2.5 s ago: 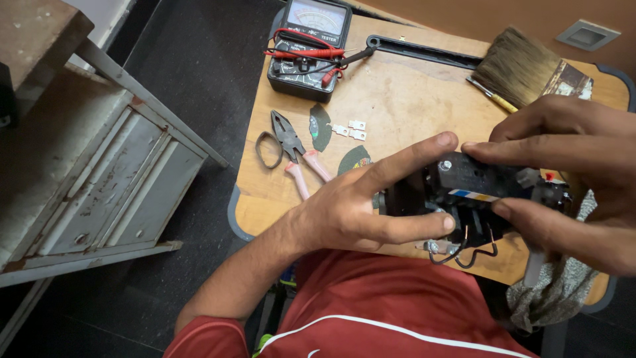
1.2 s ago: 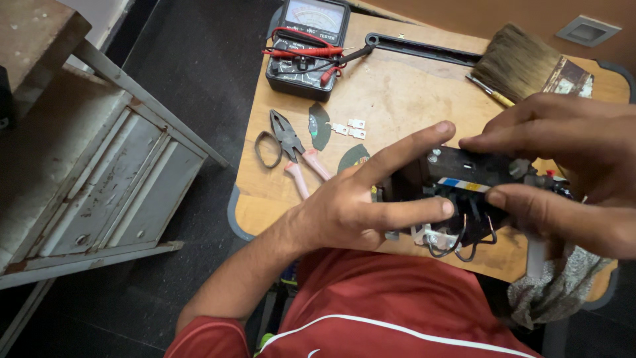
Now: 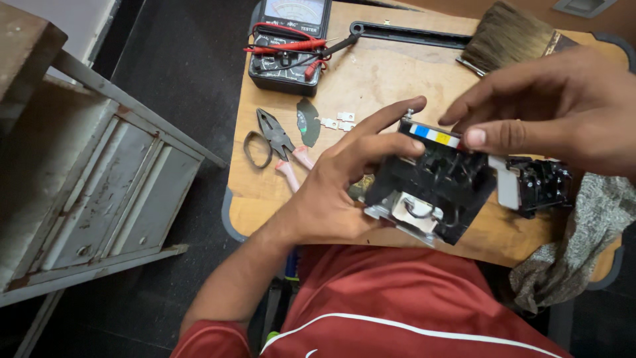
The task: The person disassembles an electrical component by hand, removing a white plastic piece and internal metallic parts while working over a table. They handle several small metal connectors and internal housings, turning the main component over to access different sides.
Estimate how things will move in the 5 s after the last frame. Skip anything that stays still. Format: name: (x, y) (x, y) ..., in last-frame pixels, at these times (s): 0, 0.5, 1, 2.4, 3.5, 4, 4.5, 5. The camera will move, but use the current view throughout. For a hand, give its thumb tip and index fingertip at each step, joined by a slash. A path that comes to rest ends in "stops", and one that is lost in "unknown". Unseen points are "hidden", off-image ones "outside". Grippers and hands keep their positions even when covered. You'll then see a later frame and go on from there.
black contactor housing: (432, 187) (416, 205) (415, 225) (406, 226) (413, 183) (405, 183) (420, 178) (415, 179)
black cover with coloured stripe: (447, 137) (437, 169) (426, 193) (421, 192) (494, 162) (475, 160) (465, 144) (466, 159)
grey metal lever: (506, 183) (463, 224) (448, 266) (444, 262) (462, 136) (412, 130) (432, 117) (422, 122)
white coil with metal core: (415, 212) (384, 231) (377, 252) (369, 255) hidden hidden hidden hidden
left hand: (411, 224)/(414, 157) (382, 244)/(385, 179) (380, 246)/(390, 209) (373, 240)/(378, 209) (402, 223)/(425, 223) (403, 218)/(425, 219) (393, 211)/(426, 211) (390, 195)/(426, 216)
right hand: (470, 141)/(452, 127) (494, 216)/(456, 165) (507, 244)/(465, 208) (500, 235)/(465, 201) (479, 192)/(502, 144) (473, 197)/(459, 133) (490, 164)/(458, 129) (474, 178)/(457, 149)

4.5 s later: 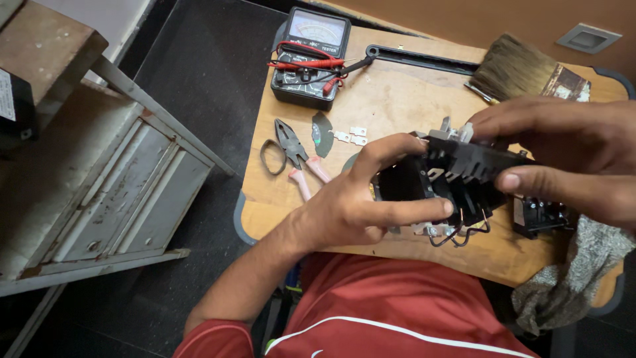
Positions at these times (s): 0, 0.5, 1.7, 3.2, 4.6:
black contactor housing: (434, 189) (430, 189) (432, 194) (439, 183) (439, 161)
black cover with coloured stripe: (477, 159) (479, 172) (476, 176) (452, 157) (452, 171)
grey metal lever: (447, 133) (439, 136) (441, 152) (411, 147) (423, 124)
left hand: (406, 220)/(441, 217) (404, 204)/(441, 222) (419, 221)/(443, 229) (402, 200)/(437, 207) (429, 185)/(425, 144)
right hand: (500, 179)/(471, 146) (486, 189)/(471, 162) (487, 201)/(484, 184) (448, 231)/(491, 160) (457, 192)/(476, 182)

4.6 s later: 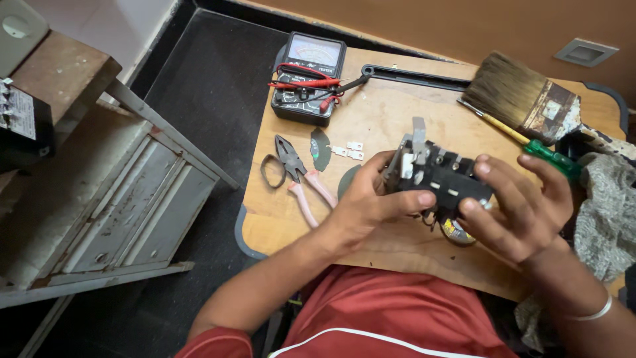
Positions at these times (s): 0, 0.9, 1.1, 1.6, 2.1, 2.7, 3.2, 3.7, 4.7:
black contactor housing: (435, 177) (431, 191) (428, 190) (414, 178) (413, 172) (431, 177) (444, 179) (446, 176) (449, 181)
black cover with coloured stripe: (447, 187) (448, 208) (447, 205) (434, 180) (435, 171) (451, 187) (468, 189) (469, 191) (461, 199)
grey metal lever: (418, 141) (429, 162) (428, 159) (429, 161) (407, 179) (416, 189) (433, 193) (441, 188) (420, 203)
grey metal base plate: (394, 162) (401, 167) (397, 164) (384, 160) (383, 155) (397, 158) (412, 158) (416, 158) (442, 150)
left hand: (424, 200)/(423, 160) (438, 218)/(422, 167) (436, 211)/(419, 167) (428, 190)/(413, 161) (427, 184)/(402, 151) (441, 192)/(419, 152) (460, 201)/(439, 158) (464, 199)/(441, 158) (443, 186)/(431, 151)
right hand: (454, 207)/(469, 197) (461, 136)/(433, 124) (446, 139)/(427, 125) (454, 170)/(477, 156) (446, 214)/(462, 215) (481, 184)/(447, 160) (492, 185)/(453, 164) (480, 187)/(445, 167) (474, 194)/(460, 159)

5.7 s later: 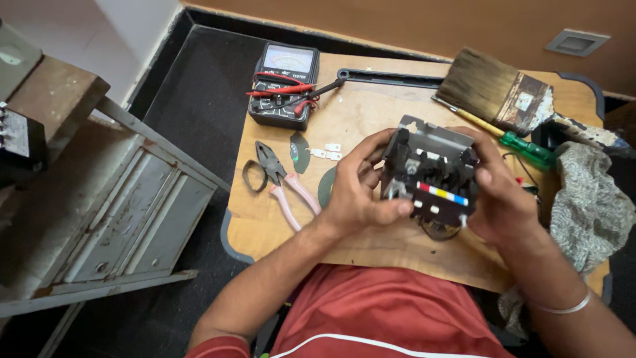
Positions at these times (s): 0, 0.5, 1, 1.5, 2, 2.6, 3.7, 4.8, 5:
black contactor housing: (430, 173) (427, 172) (428, 170) (426, 168) (428, 169) (430, 173) (433, 157) (466, 150) (460, 149)
black cover with coloured stripe: (435, 203) (434, 202) (439, 189) (439, 183) (441, 185) (442, 194) (447, 164) (425, 155) (417, 156)
grey metal lever: (396, 191) (393, 190) (396, 200) (397, 197) (400, 198) (399, 198) (409, 164) (409, 132) (402, 133)
grey metal base plate: (435, 135) (430, 134) (422, 137) (417, 136) (419, 136) (427, 139) (415, 129) (516, 139) (508, 139)
left hand: (407, 204)/(398, 131) (403, 202)/(396, 130) (411, 183)/(401, 138) (411, 178)/(407, 144) (413, 179)/(407, 144) (416, 191)/(398, 134) (452, 179)/(397, 119) (456, 147)/(465, 139) (440, 140)/(460, 135)
right hand: (483, 174)/(449, 131) (479, 203)/(454, 137) (482, 191)/(440, 143) (481, 182)/(436, 145) (483, 183)/(440, 147) (487, 201)/(436, 145) (484, 180)/(447, 165) (431, 203)/(517, 148) (435, 205)/(514, 147)

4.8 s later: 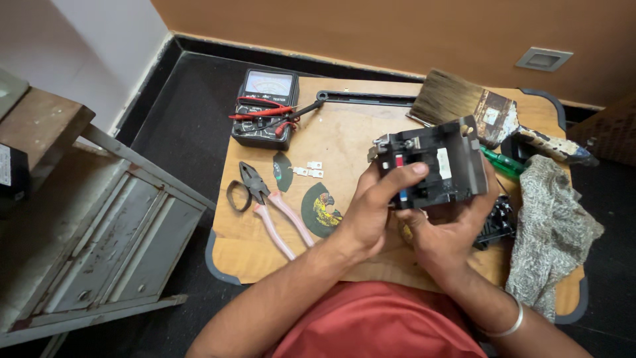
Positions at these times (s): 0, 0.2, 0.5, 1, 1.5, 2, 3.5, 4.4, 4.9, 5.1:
black contactor housing: (429, 167) (423, 167) (404, 174) (377, 170) (366, 179) (431, 183) (383, 199) (393, 207) (356, 196) (364, 204)
black cover with coloured stripe: (392, 173) (384, 175) (371, 180) (351, 182) (354, 185) (391, 186) hidden hidden hidden hidden
grey metal lever: (376, 152) (369, 153) (354, 162) (337, 173) (326, 200) stops
grey metal base plate: (473, 156) (465, 157) (440, 161) (404, 151) (388, 163) (467, 179) (407, 184) (470, 146) (433, 173) (429, 172)
white coil with metal core: (444, 163) (437, 163) (419, 168) (389, 162) hidden hidden (401, 196) (415, 202) (375, 190) (387, 199)
left hand: (416, 166)/(429, 157) (402, 160)/(424, 153) (385, 163)/(418, 157) (356, 170)/(399, 145) (357, 176)/(393, 156) (431, 197)/(421, 165) (384, 199)/(418, 180) (376, 213)/(420, 187) (335, 204)/(377, 171) (345, 212)/(392, 175)
right hand: (400, 219)/(477, 163) (402, 222)/(473, 164) (433, 211)/(451, 164) (395, 192)/(405, 157) (378, 204)/(387, 171) (463, 209)/(474, 200) (403, 212)/(410, 190) (511, 154)/(496, 144) (446, 154)/(446, 146) (438, 156)/(451, 142)

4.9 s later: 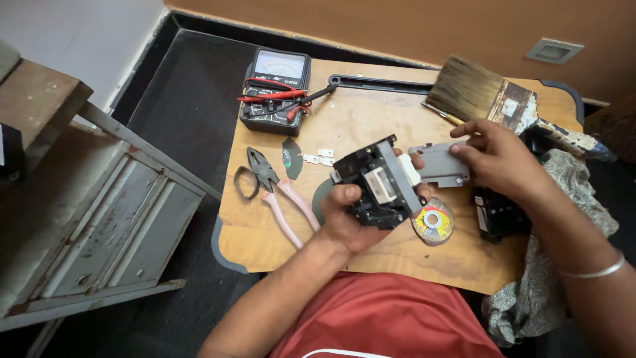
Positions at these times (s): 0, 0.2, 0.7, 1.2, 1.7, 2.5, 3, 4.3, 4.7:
black contactor housing: (373, 186) (381, 194) (377, 192) (378, 188) (382, 186) (392, 183) (389, 181) (429, 203) (435, 211)
grey metal base plate: (440, 165) (437, 164) (422, 156) stops
white coil with metal core: (393, 180) (404, 189) (401, 188) (410, 178) (418, 173) (430, 164) (440, 164) (552, 175) (547, 174)
left hand: (351, 193)/(394, 160) (361, 202)/(409, 165) (366, 203)/(413, 172) (377, 206)/(411, 167) (379, 198)/(411, 175) (383, 193)/(417, 157) (374, 191)/(417, 154) (405, 192)/(448, 199) (423, 197)/(456, 194)
right hand: (455, 145)/(454, 138) (447, 148)/(459, 134) (420, 210)/(430, 163) (403, 204)/(414, 149) (415, 198)/(420, 152) (428, 183)/(441, 135) (440, 176)/(454, 127) (545, 204)/(551, 189) (565, 216)/(564, 194)

